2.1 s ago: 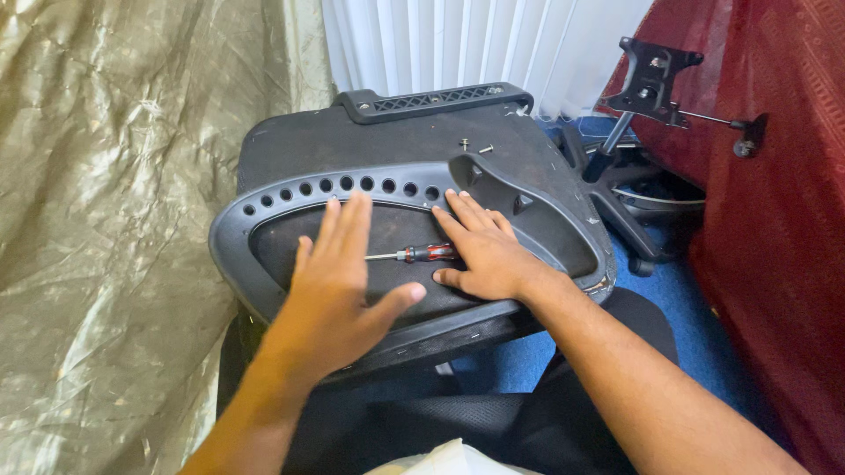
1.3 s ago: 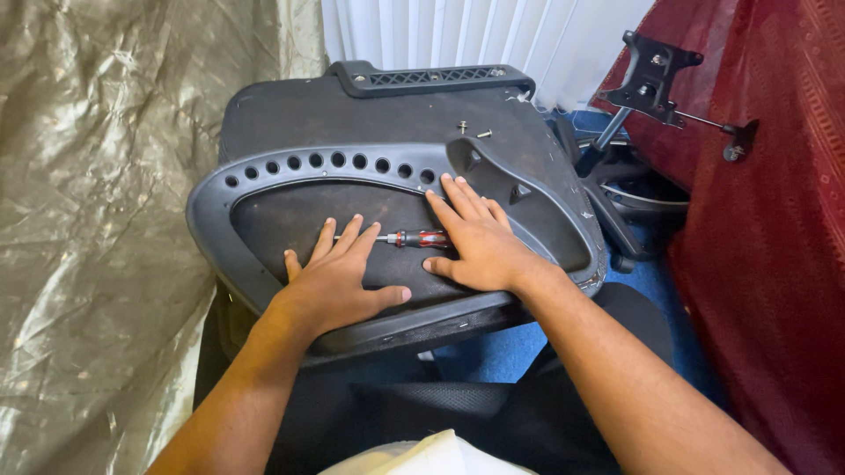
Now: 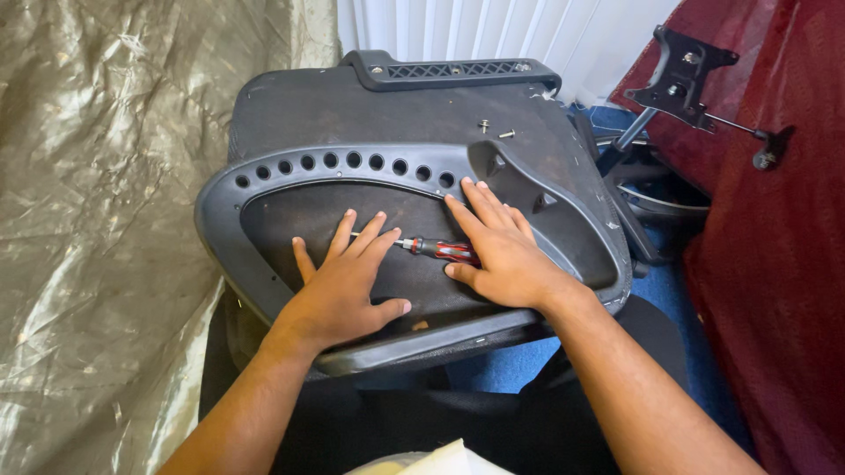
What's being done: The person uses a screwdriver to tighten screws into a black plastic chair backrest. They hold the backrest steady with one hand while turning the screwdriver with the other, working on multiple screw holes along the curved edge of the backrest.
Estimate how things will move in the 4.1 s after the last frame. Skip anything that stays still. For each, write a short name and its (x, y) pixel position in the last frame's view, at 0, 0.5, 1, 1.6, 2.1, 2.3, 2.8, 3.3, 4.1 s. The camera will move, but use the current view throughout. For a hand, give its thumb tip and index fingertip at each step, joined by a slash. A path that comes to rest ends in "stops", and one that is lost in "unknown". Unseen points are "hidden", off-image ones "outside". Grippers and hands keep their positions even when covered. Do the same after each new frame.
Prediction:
red and black screwdriver: (428, 247) (428, 247) (436, 248) (452, 225) (455, 265) (454, 289) (454, 289) (455, 282) (433, 148)
black plastic loop-shaped chair frame with holes: (411, 169) (385, 161) (389, 159) (396, 167) (400, 186) (389, 189) stops
left hand: (404, 313)/(398, 230) (400, 339)/(394, 238) (387, 293)/(389, 234) (391, 283)/(403, 264) (409, 342)/(421, 311) (401, 361)/(411, 328) (403, 365)/(414, 328) (415, 362)/(420, 319) (368, 212)/(366, 189)
right hand: (450, 273)/(449, 196) (453, 294)/(456, 210) (464, 270)/(466, 236) (468, 209)/(473, 183) (470, 240)/(468, 223) (472, 260)/(467, 249) (474, 257)/(465, 251) (473, 248)/(463, 234) (451, 141)/(487, 68)

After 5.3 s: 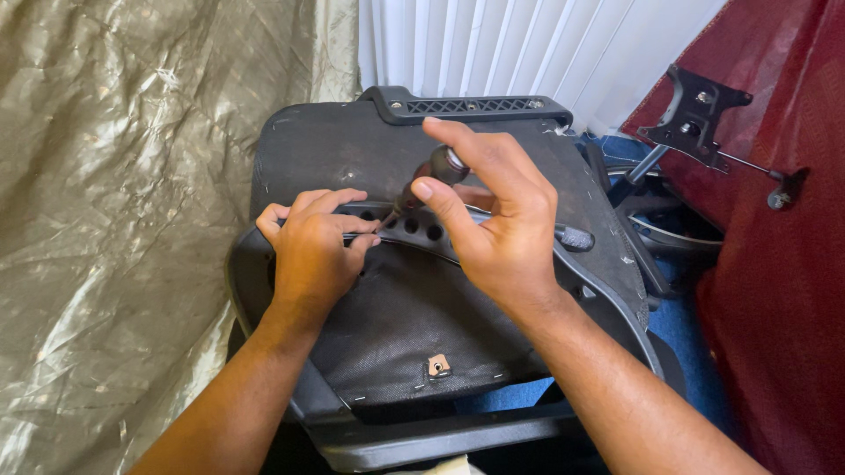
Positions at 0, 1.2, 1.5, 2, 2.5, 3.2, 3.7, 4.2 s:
red and black screwdriver: (417, 190) (405, 184) (412, 181) (407, 182) (396, 179) (395, 176) (393, 171) (387, 176)
black plastic loop-shaped chair frame with holes: (401, 226) (400, 232) (399, 229) (414, 229) (418, 227) (415, 228) (399, 227) (402, 226)
right hand: (422, 182)/(432, 123) (375, 190)/(381, 121) (386, 191)/(390, 123) (392, 195)/(386, 126) (402, 176)/(380, 117) (380, 173)/(372, 112) (368, 169)/(371, 116) (390, 178)/(375, 114)

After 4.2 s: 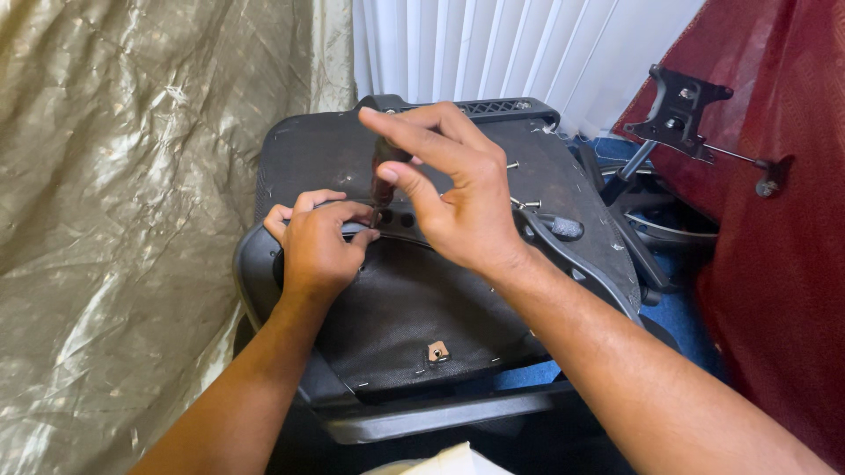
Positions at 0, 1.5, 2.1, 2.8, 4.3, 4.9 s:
right hand: (389, 171)/(372, 112) (389, 146)/(367, 111) (387, 137)/(371, 90) (374, 145)/(361, 110) (370, 169)/(349, 130) (356, 163)/(353, 123)

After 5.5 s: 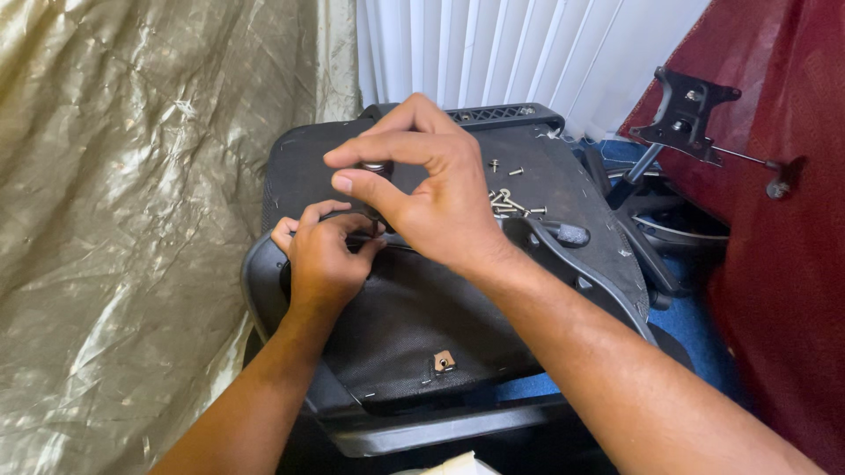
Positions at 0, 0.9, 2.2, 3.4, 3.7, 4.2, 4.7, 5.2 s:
right hand: (342, 180)/(336, 151) (363, 170)/(336, 135) (355, 181)/(334, 163) (362, 156)/(346, 119) (355, 166)/(346, 119) (364, 166)/(350, 116) (354, 178)/(350, 141) (361, 174)/(345, 137)

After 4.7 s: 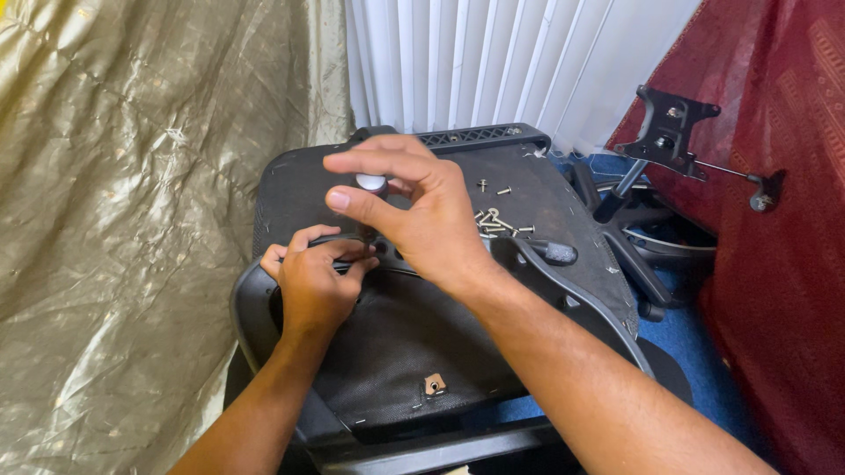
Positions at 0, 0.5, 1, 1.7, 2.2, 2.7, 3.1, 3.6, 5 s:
right hand: (341, 202)/(336, 166) (348, 198)/(331, 163) (337, 200)/(323, 167) (352, 202)/(320, 162) (336, 207)/(331, 156) (360, 185)/(329, 152) (343, 194)/(330, 158) (363, 178)/(352, 125) (356, 197)/(325, 155)

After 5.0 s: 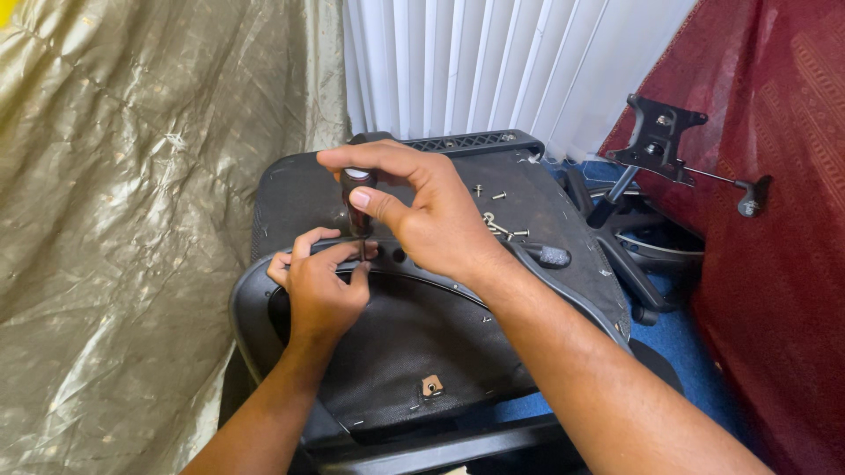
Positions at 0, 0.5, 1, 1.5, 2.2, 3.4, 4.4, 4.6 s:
red and black screwdriver: (359, 208) (366, 205) (363, 205) (354, 207) (369, 208) (367, 209) (380, 210) (378, 208)
right hand: (356, 201)/(326, 160) (370, 190)/(339, 138) (350, 199)/(338, 143) (355, 199)/(321, 158) (358, 203)/(350, 158) (373, 193)/(343, 145) (374, 182)/(375, 149) (374, 181)/(361, 149)

